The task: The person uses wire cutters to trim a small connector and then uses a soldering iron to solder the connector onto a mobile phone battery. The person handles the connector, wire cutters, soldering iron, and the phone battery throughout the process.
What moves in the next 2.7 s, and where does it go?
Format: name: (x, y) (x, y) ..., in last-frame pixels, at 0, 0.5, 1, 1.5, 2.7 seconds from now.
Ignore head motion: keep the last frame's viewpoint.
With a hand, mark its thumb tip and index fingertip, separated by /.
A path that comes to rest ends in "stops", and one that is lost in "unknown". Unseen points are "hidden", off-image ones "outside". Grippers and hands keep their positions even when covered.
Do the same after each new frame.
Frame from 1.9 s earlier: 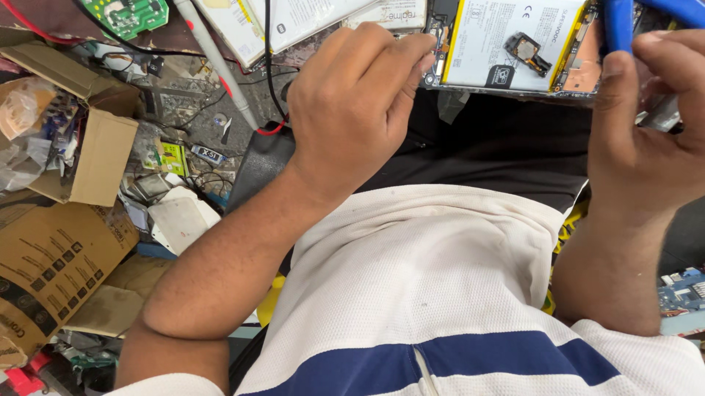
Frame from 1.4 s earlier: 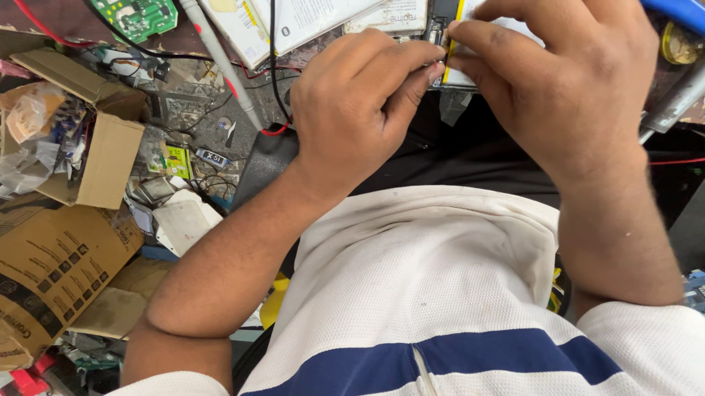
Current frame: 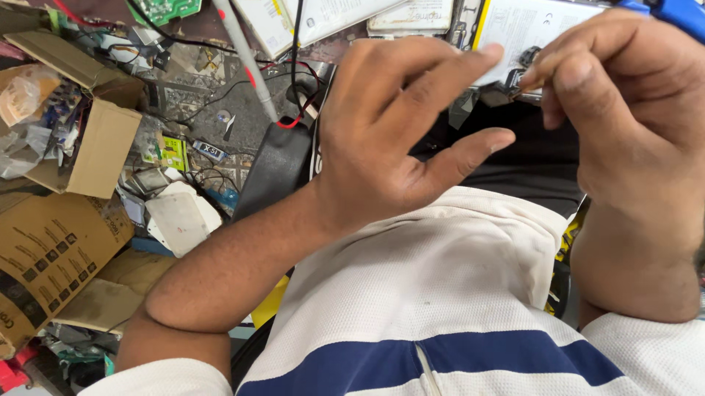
small square speaker with orange wires: (529, 84) (516, 165) (483, 146) (495, 75) (492, 56)
left hand: (504, 137)/(485, 65) (504, 177)/(491, 173) (490, 160)/(462, 157) (457, 81)/(443, 65) (486, 73)/(476, 52)
right hand: (572, 57)/(552, 84) (563, 131)/(541, 145) (505, 147)/(485, 143) (507, 80)/(520, 71) (511, 89)/(514, 71)

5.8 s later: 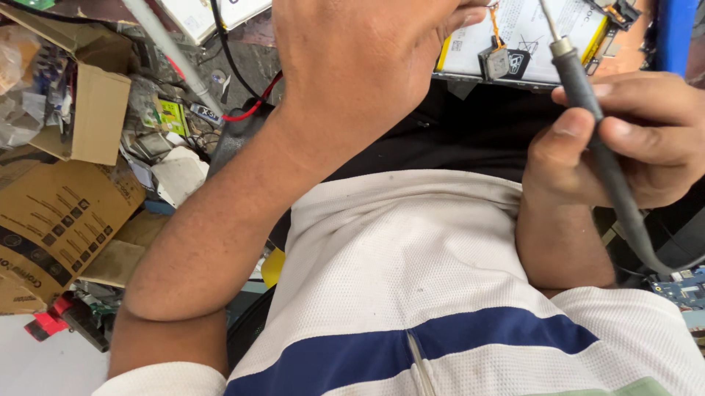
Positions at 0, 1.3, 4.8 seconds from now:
small square speaker with orange wires: (497, 63) (499, 65) (519, 42)
soldering iron with dark gray handle: (593, 121) (573, 124) (602, 93)
left hand: (475, 13)/(471, 2) (473, 15)/outside (422, 19)/(442, 14)
right hand: (566, 116)/(619, 121) (557, 118)/(597, 131) (491, 50)/(574, 56)

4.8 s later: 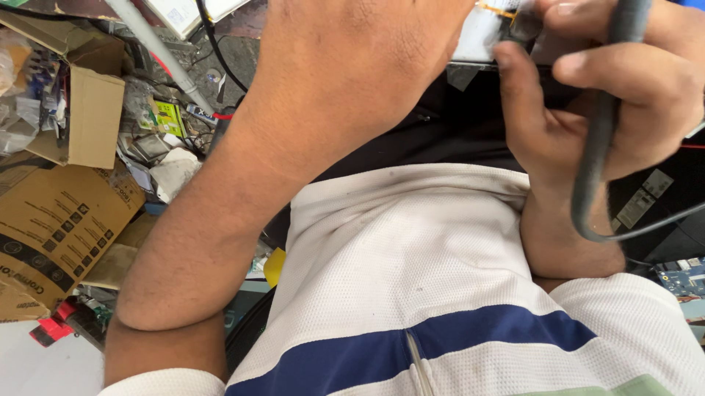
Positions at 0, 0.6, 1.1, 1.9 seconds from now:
soldering iron with dark gray handle: (611, 77) (601, 78) (586, 82) (613, 77)
left hand: (419, 5)/outside (447, 14)/outside (474, 18)/outside unknown
right hand: (492, 36)/(582, 38) (486, 31)/(563, 38) (500, 0)/(563, 33) (520, 41)/(579, 63)

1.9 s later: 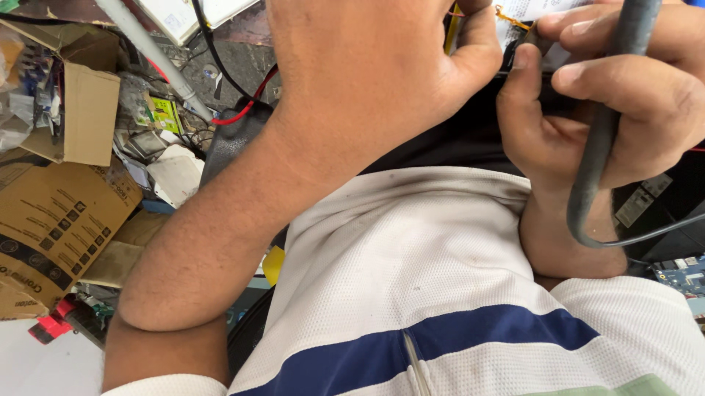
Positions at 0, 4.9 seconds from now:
small square speaker with orange wires: (534, 40) (520, 32)
right hand: (522, 44)/(582, 69) outside

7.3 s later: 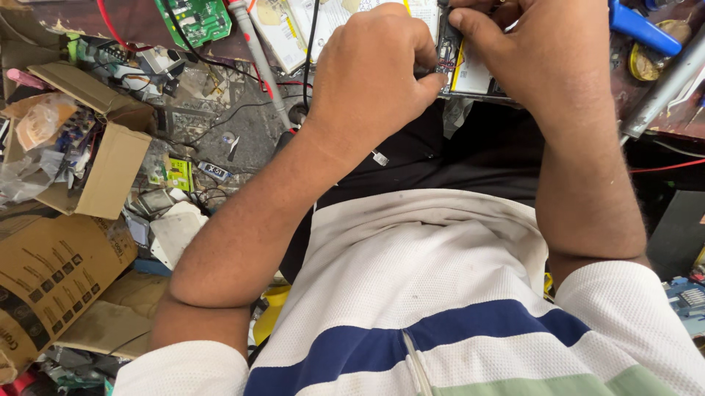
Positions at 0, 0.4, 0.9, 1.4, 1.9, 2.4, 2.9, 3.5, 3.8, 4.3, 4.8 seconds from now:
opened phone with white battery: (479, 66) (480, 61) (478, 68) (479, 69) (511, 59) (499, 60) (495, 58) (490, 61) (497, 70) (504, 82) (532, 150)
small square speaker with orange wires: (449, 20) (455, 18) (460, 21) (466, 19) (457, 20) (449, 20) (440, 20) (437, 29) (439, 38) (447, 57) (511, 183)
left hand: (438, 76)/(424, 67) (421, 63)/(415, 52) (443, 27)/(441, 22) (461, 34)/(451, 30) (453, 34)/(445, 29) (435, 28)/(441, 21) (425, 113)/(450, 23) (410, 102)/(436, 36) (408, 106)/(437, 43) (417, 128)/(456, 47) (492, 194)/(517, 158)
right hand: (463, 21)/(472, 13) (473, 10)/(477, 15) (496, 43)/(483, 20) (500, 54)/(492, 29) (476, 150)/(490, 142) (500, 89)/(452, 117) (532, 58)/(541, 40) (477, 117)/(501, 76) (528, 92)/(551, 56) (497, 131)/(535, 83) (534, 144)/(546, 140)

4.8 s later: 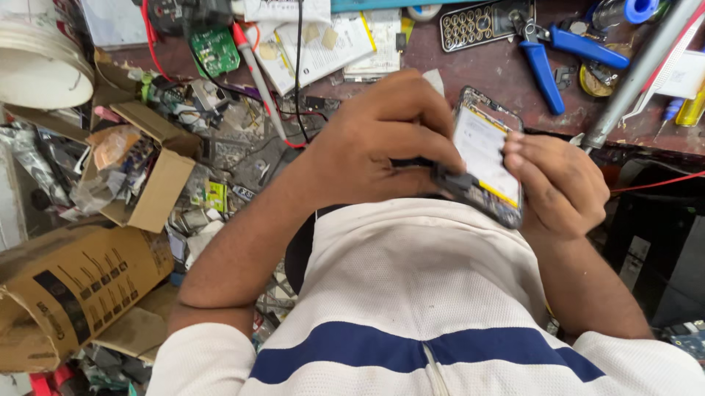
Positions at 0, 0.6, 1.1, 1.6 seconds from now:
opened phone with white battery: (485, 156) (525, 194) (555, 202) (545, 209)
small square speaker with orange wires: (454, 179) (457, 259) (462, 261) hidden
left hand: (448, 194)/(461, 158) (460, 276)/(452, 251) (448, 269)/(446, 259) (471, 273)/(501, 269)
right hand: (501, 156)/(510, 152) (540, 219)/(547, 212) (597, 243)/(606, 227) (573, 231)/(590, 214)

